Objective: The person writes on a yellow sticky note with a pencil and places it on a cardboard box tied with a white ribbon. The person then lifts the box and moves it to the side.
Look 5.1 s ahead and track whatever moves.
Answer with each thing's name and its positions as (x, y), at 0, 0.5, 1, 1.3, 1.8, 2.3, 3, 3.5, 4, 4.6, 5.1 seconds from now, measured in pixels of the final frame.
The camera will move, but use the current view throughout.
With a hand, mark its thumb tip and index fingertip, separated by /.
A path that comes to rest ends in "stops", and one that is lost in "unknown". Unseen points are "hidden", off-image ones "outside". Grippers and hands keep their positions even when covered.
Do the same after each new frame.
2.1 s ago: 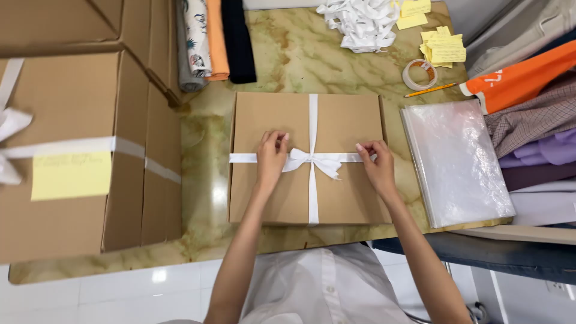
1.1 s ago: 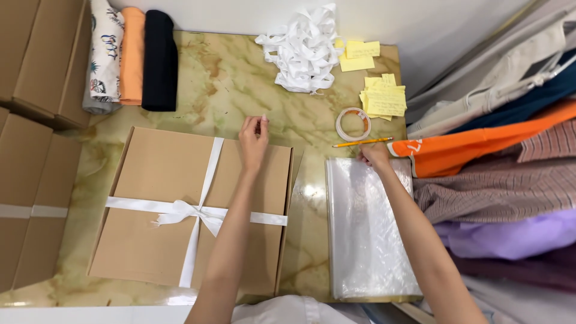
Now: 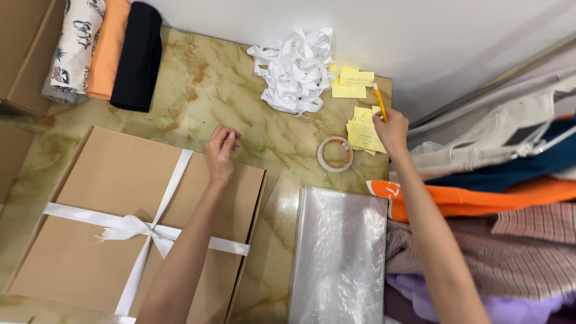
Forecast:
yellow pencil with pink eraser: (381, 104) (387, 96) (385, 91) (392, 90) (345, 145) (216, 209) (215, 188) (221, 181) (206, 185) (205, 199) (212, 198)
folded yellow sticky note: (357, 78) (357, 78) (356, 79) (364, 75) (302, 133) (195, 198) (190, 171) (187, 168) (179, 165) (173, 169) (179, 173)
left hand: (232, 133)/(240, 139) (239, 140)/(244, 144) (241, 142)/(246, 145) (240, 141)/(243, 144) (238, 137)/(242, 140) (205, 184)/(208, 169) (197, 155)/(203, 148) (196, 163)/(197, 167) (210, 172)/(213, 172) (202, 164)/(192, 150) (191, 155)/(187, 148)
right hand: (375, 116)/(376, 115) (369, 92)/(385, 92) (371, 87)/(380, 87) (378, 84)/(385, 85) (337, 136)/(341, 144) (233, 195)/(235, 199) (231, 170)/(236, 177) (244, 173)/(238, 174) (229, 171)/(225, 175) (233, 168)/(237, 176) (236, 169)/(238, 180)

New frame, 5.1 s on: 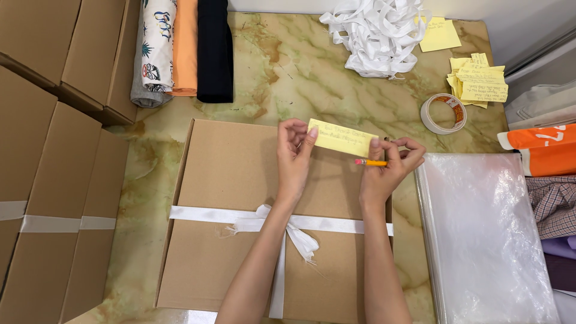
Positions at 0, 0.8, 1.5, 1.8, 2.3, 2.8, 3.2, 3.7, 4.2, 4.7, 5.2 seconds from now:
yellow pencil with pink eraser: (386, 163) (385, 161) (374, 158) (363, 158) (362, 157) (364, 155) (362, 156) (362, 158) (364, 161) (365, 164) (381, 164)
folded yellow sticky note: (342, 139) (350, 140) (342, 141) (337, 143) (343, 143) (343, 144) (345, 146) (341, 151) (337, 155) (339, 151) (350, 161)
left hand: (313, 129)/(303, 124) (332, 143)/(326, 139) (341, 151)/(340, 133) (340, 147)/(332, 122) (334, 143)/(337, 139) (343, 155)/(334, 145) (343, 161)/(335, 143) (339, 145)/(344, 137) (327, 136)/(328, 136) (325, 135)/(323, 136) (343, 148)/(345, 134)
right hand: (375, 134)/(375, 148) (383, 139)/(377, 150) (356, 142)/(360, 148) (348, 143)/(357, 150) (341, 143)/(354, 151) (345, 141)/(356, 150) (346, 143)/(352, 147) (345, 143)/(352, 148) (350, 141)/(356, 156) (359, 143)/(359, 162) (375, 140)/(370, 161)

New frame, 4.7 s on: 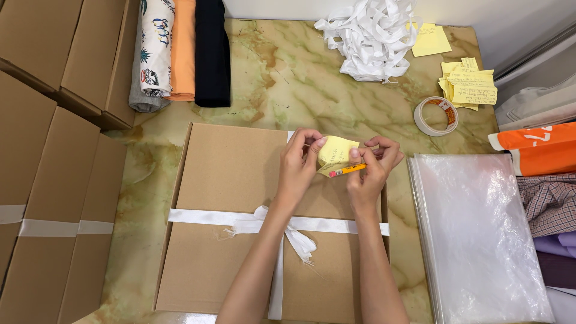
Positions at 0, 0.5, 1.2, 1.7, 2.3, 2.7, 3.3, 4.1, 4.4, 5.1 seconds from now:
yellow pencil with pink eraser: (362, 167) (377, 166) (388, 165) (384, 164) (384, 162) (382, 164) (382, 165) (370, 166) (375, 167) (383, 168)
folded yellow sticky note: (337, 154) (347, 164) (356, 158) (353, 154) (351, 150) (344, 150) (345, 154) (345, 159) (346, 159) (342, 155)
left hand: (322, 138)/(321, 139) (340, 150)/(342, 137) (336, 148)/(328, 118) (349, 155)/(348, 135) (347, 153)/(349, 144) (324, 141)/(328, 139) (332, 148)/(332, 144) (341, 157)/(347, 144) (338, 163)/(352, 151) (335, 152)/(334, 141)
right hand: (355, 146)/(356, 164) (371, 143)/(366, 163) (385, 141)/(379, 159) (377, 141)/(369, 156) (371, 142)/(370, 155) (365, 145)/(365, 153) (363, 144)/(372, 147) (349, 149)/(376, 141) (366, 151)/(381, 146) (370, 143)/(377, 144)

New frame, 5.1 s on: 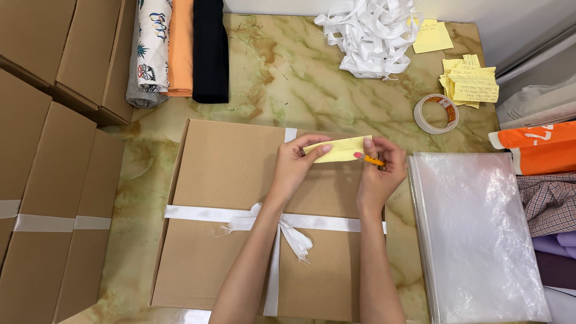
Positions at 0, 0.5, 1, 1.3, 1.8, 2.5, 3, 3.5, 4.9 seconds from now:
yellow pencil with pink eraser: (380, 163) (375, 161) (391, 166) (403, 181) (355, 157) (377, 159) (372, 187) (370, 179) (364, 160)
folded yellow sticky note: (338, 149) (337, 149) (344, 151) (334, 160) (329, 171) (328, 169) (332, 167) (327, 171) (329, 171)
left hand: (332, 147)/(331, 135) (319, 139)/(320, 134) (324, 147)/(324, 146) (315, 154)/(317, 154) (314, 164)/(312, 156) (312, 171)/(305, 165) (316, 180)/(302, 160) (315, 183)/(301, 162) (310, 175)/(294, 158)
right hand: (367, 137)/(374, 139) (365, 137)/(369, 144) (374, 136)/(382, 149) (426, 163)/(396, 147) (345, 138)/(339, 140) (332, 141)/(334, 155) (316, 151)/(328, 161) (314, 148)/(326, 154) (312, 152)/(320, 165)

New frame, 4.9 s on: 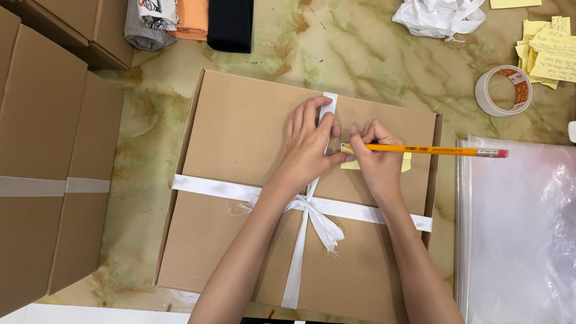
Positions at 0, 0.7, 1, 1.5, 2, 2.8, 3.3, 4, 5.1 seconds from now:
yellow pencil with pink eraser: (425, 150) (426, 151) (429, 150) (429, 148) (431, 150) (443, 153) (436, 155) (444, 151) (441, 152)
right hand: (356, 132)/(365, 150) (357, 138)/(365, 151) (360, 140)/(369, 151) (362, 140)/(370, 151) (363, 140)/(371, 149) (365, 128)/(377, 151) (364, 133)/(374, 154) (370, 135)/(380, 151) (369, 140)/(377, 155)

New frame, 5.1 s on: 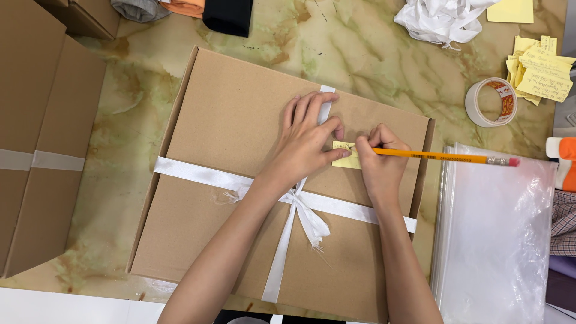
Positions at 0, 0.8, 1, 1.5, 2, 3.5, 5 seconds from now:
yellow pencil with pink eraser: (434, 156) (435, 161) (438, 162) (442, 159) (458, 182) (441, 159) (452, 161)
right hand: (364, 139)/(372, 154) (368, 140)/(375, 155) (370, 141)/(377, 154) (371, 142)/(377, 154) (386, 142)/(394, 155) (372, 138)/(378, 152) (378, 142)/(384, 153)

